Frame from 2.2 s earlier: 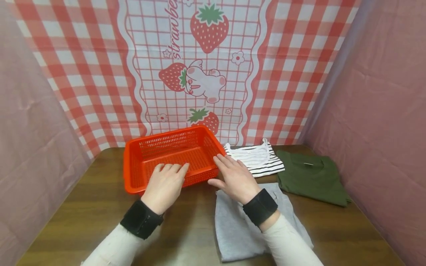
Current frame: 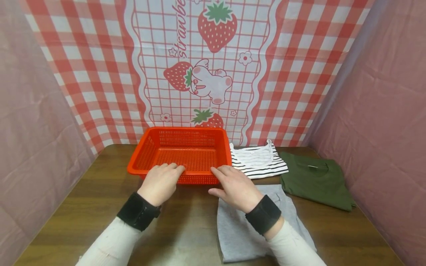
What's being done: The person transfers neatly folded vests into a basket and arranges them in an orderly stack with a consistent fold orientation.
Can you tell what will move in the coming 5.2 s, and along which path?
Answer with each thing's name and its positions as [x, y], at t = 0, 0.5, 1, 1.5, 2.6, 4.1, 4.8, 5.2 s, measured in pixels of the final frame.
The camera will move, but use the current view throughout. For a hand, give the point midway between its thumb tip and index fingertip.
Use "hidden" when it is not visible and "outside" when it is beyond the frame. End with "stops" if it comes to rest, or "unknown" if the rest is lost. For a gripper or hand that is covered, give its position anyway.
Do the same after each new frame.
folded grey vest: [258, 222] [258, 222] [258, 222] [258, 222] [258, 222] [256, 223] [242, 226] [232, 227]
left hand: [185, 175] [186, 176] [187, 175] [196, 170] [215, 206] [234, 231] [219, 235] [210, 234]
right hand: [214, 179] [215, 180] [215, 179] [224, 176] [263, 194] [267, 217] [253, 220] [245, 222]

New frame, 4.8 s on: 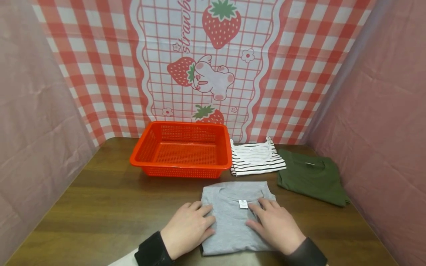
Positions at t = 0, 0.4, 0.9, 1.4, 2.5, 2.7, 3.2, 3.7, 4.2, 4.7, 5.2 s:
folded grey vest: [241, 218] [232, 219] [222, 219] stops
left hand: [218, 227] [210, 226] [202, 217] [197, 205] [189, 206] [190, 209] [192, 211] [194, 212] stops
right hand: [251, 213] [243, 215] [235, 216] [238, 209] [259, 204] [258, 209] [257, 213] [256, 215] [256, 214] [254, 213] [252, 211]

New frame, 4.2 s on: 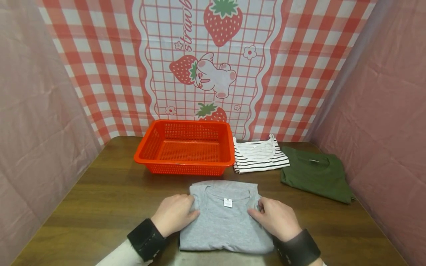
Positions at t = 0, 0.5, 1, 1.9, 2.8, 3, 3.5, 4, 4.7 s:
folded grey vest: [225, 216] [225, 216] [226, 216] [228, 217] [236, 214] [236, 210] [229, 196] [220, 182] [208, 163]
left hand: [199, 210] [200, 209] [201, 208] [203, 207] [209, 202] [208, 199] [200, 187] [191, 173] [181, 154]
right hand: [259, 211] [257, 210] [255, 208] [259, 206] [268, 203] [270, 199] [266, 187] [254, 171] [243, 154]

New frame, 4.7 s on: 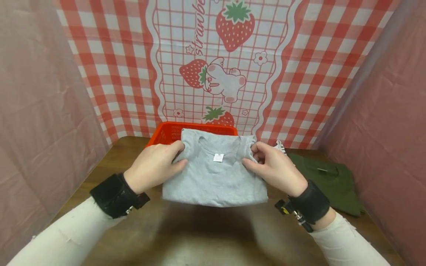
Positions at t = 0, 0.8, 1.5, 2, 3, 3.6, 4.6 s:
folded grey vest: [216, 168] [206, 152] [202, 145] [199, 144] [197, 145] [196, 148] [197, 152]
left hand: [189, 158] [182, 141] [179, 134] [178, 132] [176, 133] [179, 134] [181, 141]
right hand: [251, 160] [241, 143] [235, 136] [230, 134] [225, 133] [224, 136] [223, 142]

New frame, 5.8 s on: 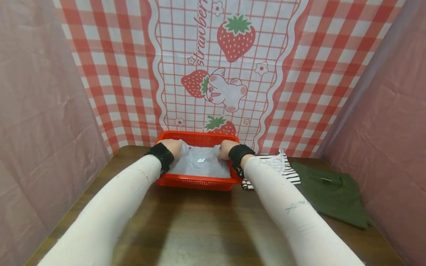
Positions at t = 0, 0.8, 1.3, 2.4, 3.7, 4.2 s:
left hand: [182, 155] [181, 161] [180, 158] [189, 149] [199, 155] [203, 161]
right hand: [227, 155] [227, 157] [225, 158] [229, 154] [233, 159] [240, 164]

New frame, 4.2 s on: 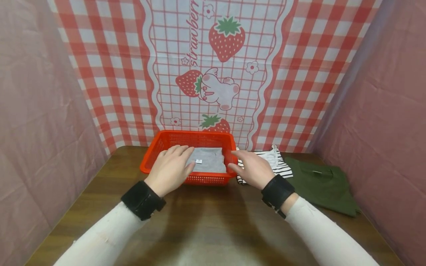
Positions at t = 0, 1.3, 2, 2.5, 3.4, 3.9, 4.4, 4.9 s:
black and white striped vest: [270, 163] [270, 163] [270, 163] [270, 163] [262, 163] [262, 163] [262, 166] [260, 173]
left hand: [198, 157] [217, 175] [229, 183] [237, 187] [244, 188] [241, 185] [242, 187] [242, 188]
right hand: [234, 159] [252, 176] [257, 179] [260, 178] [260, 174] [256, 177] [256, 181] [256, 188]

